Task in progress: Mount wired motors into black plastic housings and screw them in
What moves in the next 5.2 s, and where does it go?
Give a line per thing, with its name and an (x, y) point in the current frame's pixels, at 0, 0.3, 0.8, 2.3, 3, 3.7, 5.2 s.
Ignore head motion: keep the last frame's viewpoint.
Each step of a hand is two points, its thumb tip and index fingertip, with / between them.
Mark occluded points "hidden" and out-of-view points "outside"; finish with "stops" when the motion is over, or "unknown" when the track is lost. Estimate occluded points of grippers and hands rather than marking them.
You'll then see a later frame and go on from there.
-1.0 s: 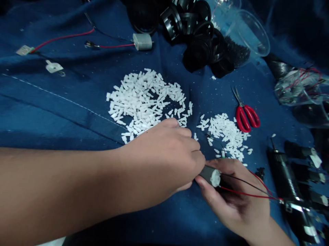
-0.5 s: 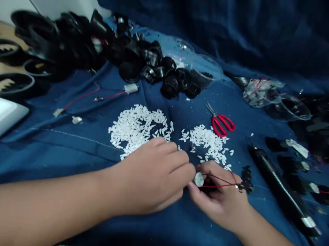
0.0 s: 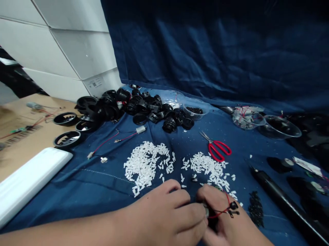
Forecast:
small grey motor with red and black wires: (205, 210) hidden hidden hidden (201, 194) (221, 189) (202, 214)
left hand: (197, 232)/(204, 224) (198, 235)/(200, 227) (201, 233)/(201, 228) (197, 215)/(197, 221) (175, 127)/(172, 119) (198, 231)/(188, 208) (195, 228)/(197, 201)
right hand: (205, 219)/(201, 212) (202, 214)/(199, 209) (196, 211)/(195, 209) (195, 201)/(199, 213) (200, 200)/(201, 194) (218, 193)/(215, 181) (200, 225)/(199, 208)

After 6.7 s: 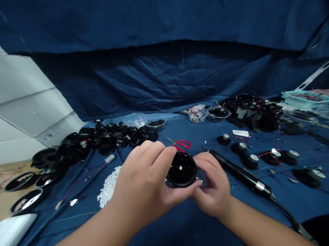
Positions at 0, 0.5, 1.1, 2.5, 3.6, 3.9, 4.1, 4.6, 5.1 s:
small grey motor with red and black wires: (180, 168) (188, 182) (186, 196) (186, 201) (186, 201) (186, 196) (178, 173) (182, 161) (183, 160)
round black plastic housing: (181, 169) (189, 184) (186, 199) (186, 205) (186, 203) (186, 197) (178, 174) (182, 161) (184, 161)
left hand: (196, 177)/(178, 162) (214, 203)/(197, 167) (209, 241)/(207, 183) (208, 242)/(209, 186) outside/(207, 184) (208, 236)/(204, 179) (197, 190)/(188, 158) (188, 176)/(186, 148) (178, 153)/(182, 153)
right hand: (189, 181)/(188, 169) (186, 187)/(183, 182) (184, 203)/(190, 209) (182, 202)/(184, 206) (182, 203)/(182, 205) (182, 199)/(183, 198) (186, 174)/(182, 165) (189, 164)/(180, 162) (190, 165)/(183, 155)

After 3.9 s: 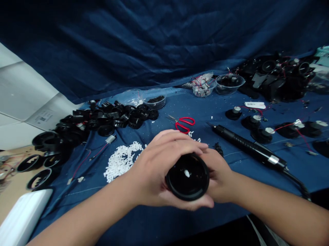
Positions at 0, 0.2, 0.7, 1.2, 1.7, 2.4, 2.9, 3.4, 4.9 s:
small grey motor with red and black wires: (187, 174) (178, 152) (183, 138) (184, 137) (182, 140) (92, 143) (192, 169) (188, 168) (188, 168)
round black plastic housing: (188, 177) (178, 152) (183, 138) (185, 137) (182, 141) (86, 144) (195, 170) (198, 173) (198, 173)
black electric screwdriver: (249, 147) (249, 147) (249, 147) (249, 147) (249, 147) (249, 147) (249, 147) (249, 147) (293, 169)
left hand: (213, 216)/(212, 159) (201, 169)/(189, 134) (190, 154)/(188, 123) (177, 129)/(182, 130) (177, 135)/(184, 133) (85, 150)/(97, 126) (187, 175)/(196, 166) (223, 143)/(233, 134) (214, 145)/(216, 144)
right hand: (183, 178)/(185, 178) (188, 152)/(183, 142) (192, 141)/(180, 139) (192, 143)/(184, 132) (189, 145)/(182, 132) (232, 183)/(217, 167) (261, 182)/(247, 174) (266, 186)/(257, 178) (308, 162)/(300, 155)

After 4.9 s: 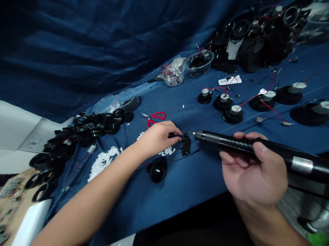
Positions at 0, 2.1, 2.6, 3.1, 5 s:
small grey motor with red and black wires: (152, 167) (152, 167) (152, 167) (160, 171) (160, 169)
black electric screwdriver: (257, 151) hidden hidden (220, 178) hidden
left hand: (180, 139)/(183, 137) (156, 174)/(151, 172) (162, 195)/(159, 162) (164, 188)/(165, 157) (164, 180)/(163, 155)

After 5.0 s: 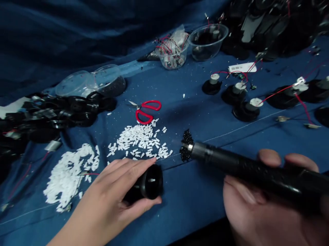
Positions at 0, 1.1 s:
small grey motor with red and black wires: (151, 180) (150, 170)
round black plastic housing: (150, 182) (149, 172)
left hand: (156, 197)/(155, 162) (153, 182)/(152, 155)

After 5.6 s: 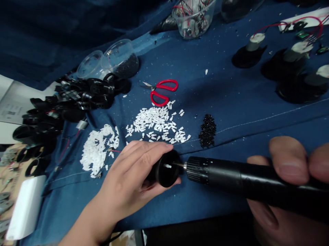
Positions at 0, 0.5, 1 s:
left hand: (177, 179)/(175, 150) (174, 179)/(175, 156) (172, 171)/(169, 144)

